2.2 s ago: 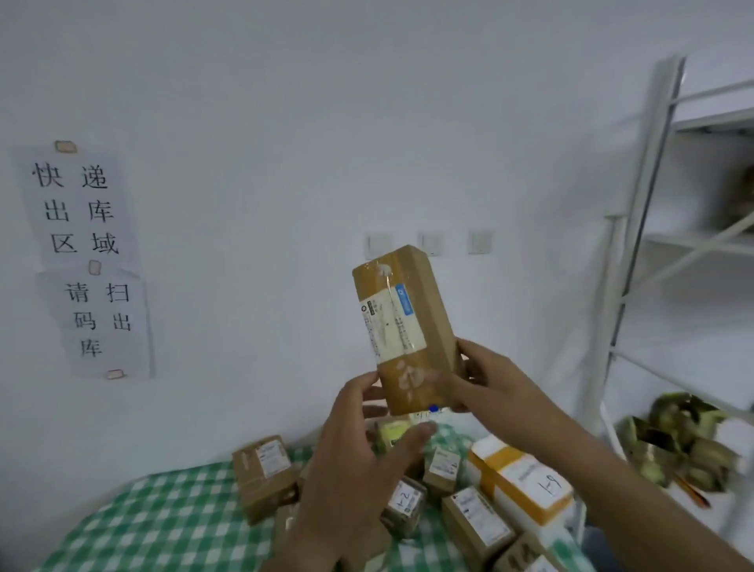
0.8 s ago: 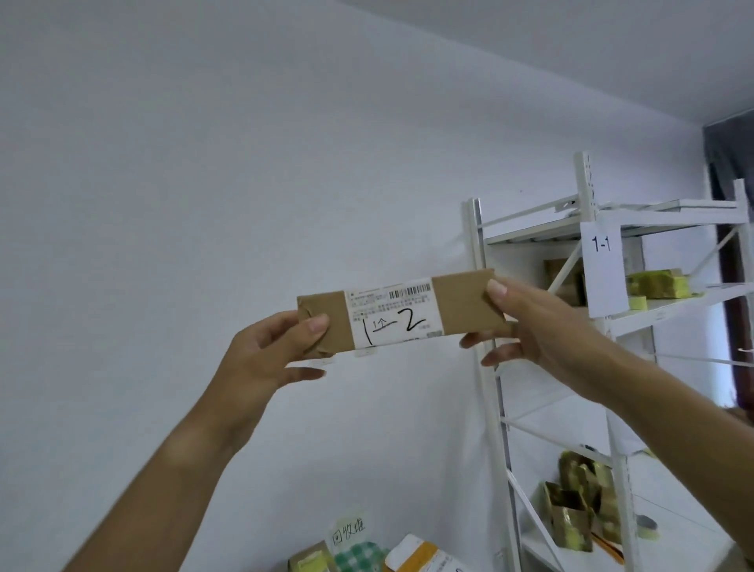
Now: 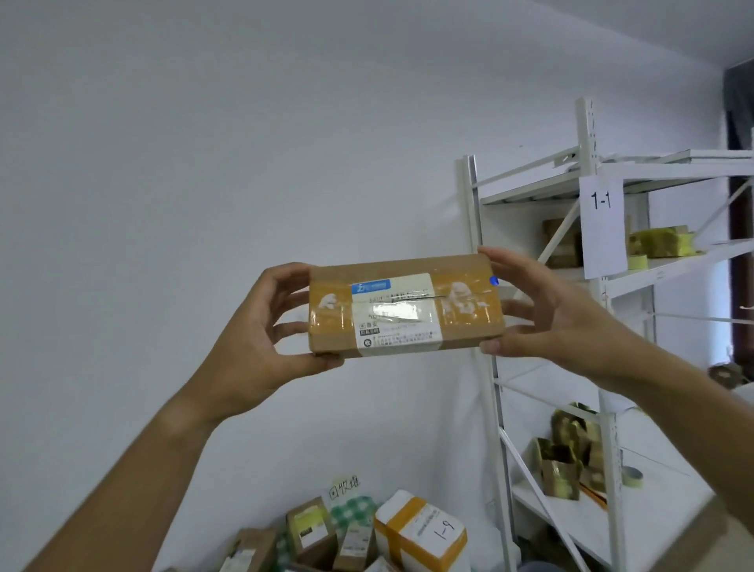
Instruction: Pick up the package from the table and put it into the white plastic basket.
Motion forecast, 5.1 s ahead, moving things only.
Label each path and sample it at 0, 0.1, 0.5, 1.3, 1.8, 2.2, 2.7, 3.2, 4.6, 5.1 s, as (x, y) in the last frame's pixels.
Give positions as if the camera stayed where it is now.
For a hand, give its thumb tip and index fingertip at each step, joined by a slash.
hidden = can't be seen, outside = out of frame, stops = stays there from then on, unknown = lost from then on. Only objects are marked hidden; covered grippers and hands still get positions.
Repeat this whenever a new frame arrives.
long brown box with orange tape, marked 1-2: (405, 304) (409, 314) (364, 368) (249, 491) (493, 546) outside outside outside outside outside
left hand: (341, 364)/(320, 276) (341, 364)/(326, 287) (295, 377)/(309, 373) (211, 498)/(241, 504) (474, 522)/(494, 541) outside outside outside outside outside
right hand: (492, 354)/(475, 254) (484, 353)/(476, 262) (437, 354)/(418, 333) (319, 481)/(323, 471) outside outside unknown

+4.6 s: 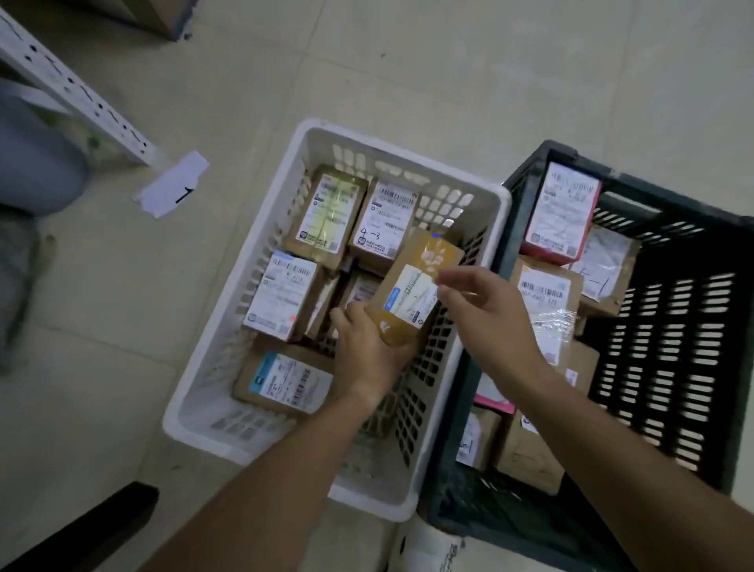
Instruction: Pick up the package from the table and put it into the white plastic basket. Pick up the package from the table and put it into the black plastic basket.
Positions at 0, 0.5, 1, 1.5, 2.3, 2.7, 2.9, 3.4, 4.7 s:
long brown box with orange tape, marked 1-2: (413, 287) (438, 258) (515, 182) (515, 182) hidden hidden hidden hidden hidden
left hand: (417, 336)/(369, 310) (439, 300)/(405, 281) (479, 145)/(458, 131) unknown
right hand: (445, 283)/(437, 272) (461, 283)/(454, 270) (568, 130)/(552, 110) unknown

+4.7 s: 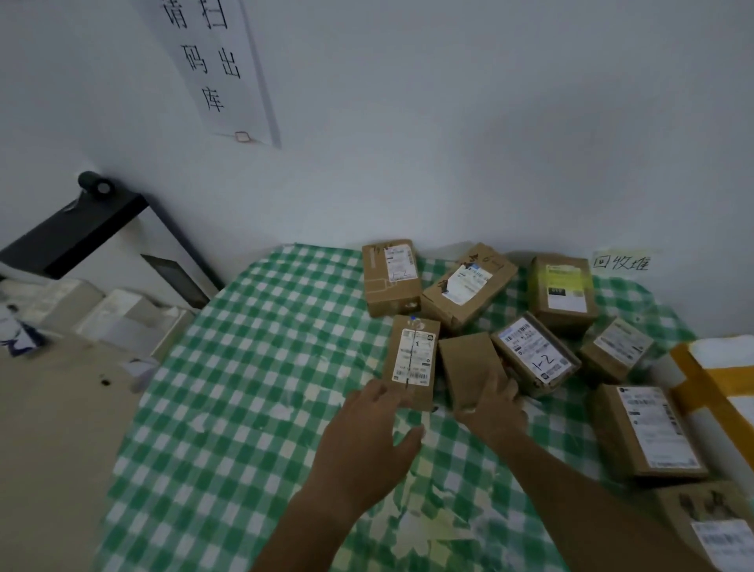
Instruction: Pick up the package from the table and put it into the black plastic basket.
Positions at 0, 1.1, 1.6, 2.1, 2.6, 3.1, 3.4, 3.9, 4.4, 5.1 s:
brown box with white label, marked 3-1: (471, 369) (449, 308) (548, 375) hidden hidden hidden hidden hidden hidden hidden
left hand: (423, 419)/(416, 391) (351, 443)/(346, 292) outside/(221, 103) unknown
right hand: (448, 410)/(496, 368) (464, 407)/(453, 362) unknown

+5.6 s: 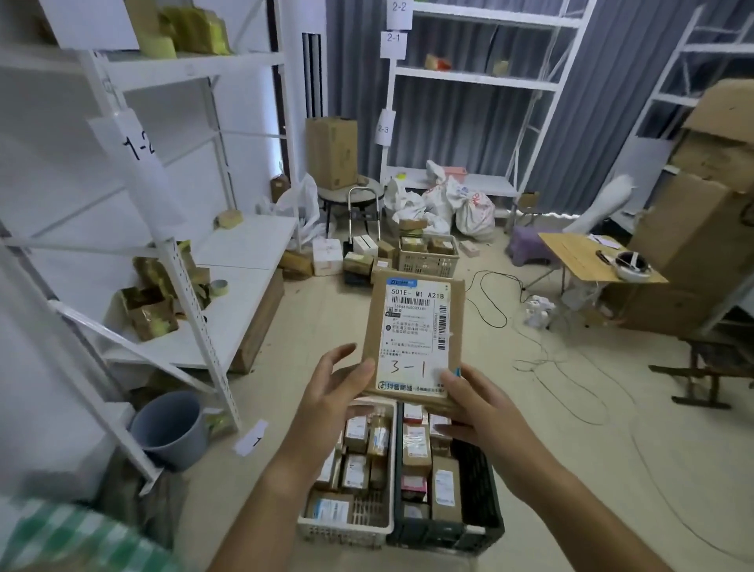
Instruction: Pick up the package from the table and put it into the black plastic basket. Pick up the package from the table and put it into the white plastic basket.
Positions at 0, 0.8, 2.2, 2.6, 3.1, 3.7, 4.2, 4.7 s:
brown box with white label, marked 3-1: (413, 337) (477, 308) (443, 450) (447, 443) (471, 384) hidden hidden hidden
left hand: (371, 362)/(360, 345) (452, 330)/(434, 313) (432, 443)/(431, 440) (434, 435)/(431, 433) (435, 354)/(426, 351) (321, 360)/(300, 356) outside unknown
right hand: (441, 374)/(437, 357) (488, 341)/(487, 340) (449, 460)/(449, 461) (453, 453)/(454, 449) (474, 355)/(469, 343) (396, 295)/(380, 281) outside unknown

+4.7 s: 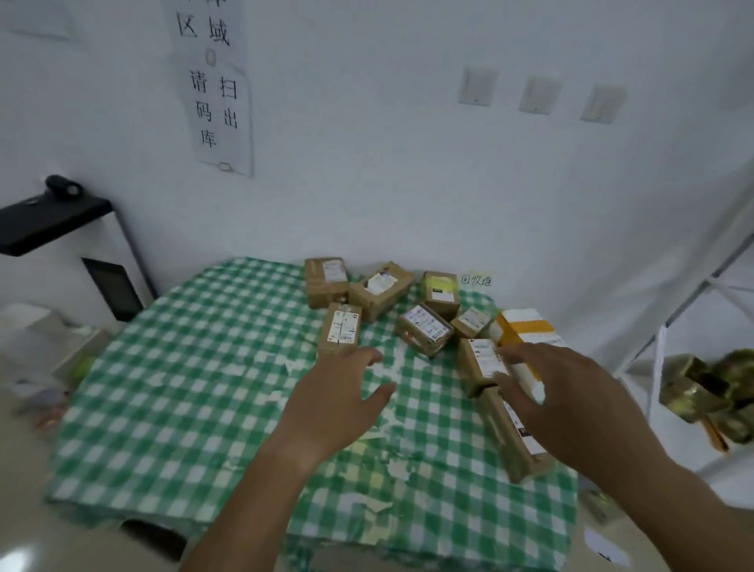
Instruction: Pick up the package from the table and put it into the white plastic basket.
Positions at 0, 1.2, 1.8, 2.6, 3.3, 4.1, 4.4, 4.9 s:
flat brown box with black line, marked 3-3: (341, 330) (341, 325) (341, 327) (467, 245) outside hidden hidden hidden
left hand: (393, 378)/(383, 346) (359, 339)/(341, 325) (352, 337)/(315, 322) (405, 208)/(472, 142) outside unknown
right hand: (497, 376)/(496, 351) (416, 313)/(420, 306) (409, 310)/(416, 303) (488, 227)/(524, 212) outside unknown

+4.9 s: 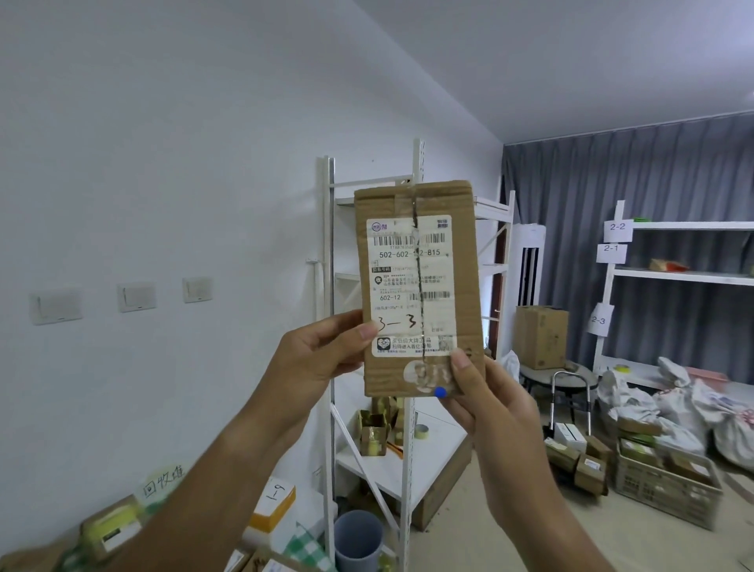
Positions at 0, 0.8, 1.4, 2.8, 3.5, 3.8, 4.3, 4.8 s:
flat brown box with black line, marked 3-3: (419, 289) (682, 332) (571, 383) outside outside outside outside outside
left hand: (369, 321)/(381, 303) (629, 369)/(623, 357) (542, 405)/(547, 399) outside outside outside outside (495, 455)/(491, 453)
right hand: (456, 359)/(440, 350) (747, 431)/(723, 402) (595, 437)/(595, 428) outside outside outside outside (516, 456)/(513, 453)

